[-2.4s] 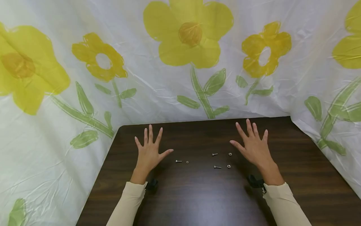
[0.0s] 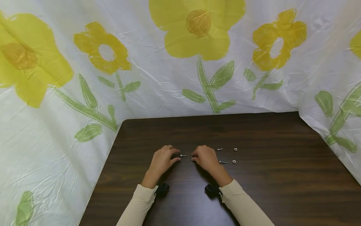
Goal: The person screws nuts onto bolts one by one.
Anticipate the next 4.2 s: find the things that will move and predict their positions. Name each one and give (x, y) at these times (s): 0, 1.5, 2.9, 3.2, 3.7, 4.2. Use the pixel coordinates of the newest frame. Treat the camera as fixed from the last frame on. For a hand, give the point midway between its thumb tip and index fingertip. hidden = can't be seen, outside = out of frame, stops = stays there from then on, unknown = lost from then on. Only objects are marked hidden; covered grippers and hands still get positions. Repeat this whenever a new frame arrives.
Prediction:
silver bolt: (183, 156) (184, 156) (184, 151) (186, 146) (195, 139) (203, 140)
small silver nut: (192, 157) (193, 152) (204, 144) (206, 141) (208, 138) (209, 138)
left hand: (177, 156) (180, 157) (180, 153) (181, 147) (190, 140) (198, 141)
right hand: (189, 157) (191, 152) (202, 145) (204, 143) (206, 140) (208, 140)

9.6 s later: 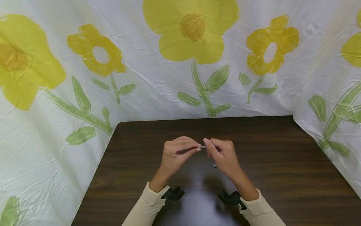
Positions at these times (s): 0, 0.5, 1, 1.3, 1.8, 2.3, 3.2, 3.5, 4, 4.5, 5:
right hand: (206, 149) (205, 140) (203, 144) (202, 144) (201, 145) (203, 147) (202, 145) (202, 147) (203, 148) (206, 150) (205, 144)

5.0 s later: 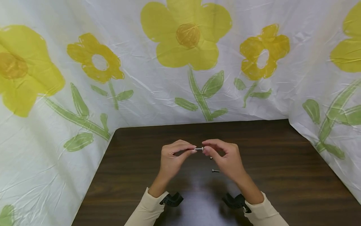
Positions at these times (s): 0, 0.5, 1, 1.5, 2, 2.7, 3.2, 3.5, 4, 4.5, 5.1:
right hand: (202, 148) (200, 151) (200, 152) (204, 154) (201, 149) (199, 153) (202, 154) (204, 155) (201, 149) (200, 153) (203, 153)

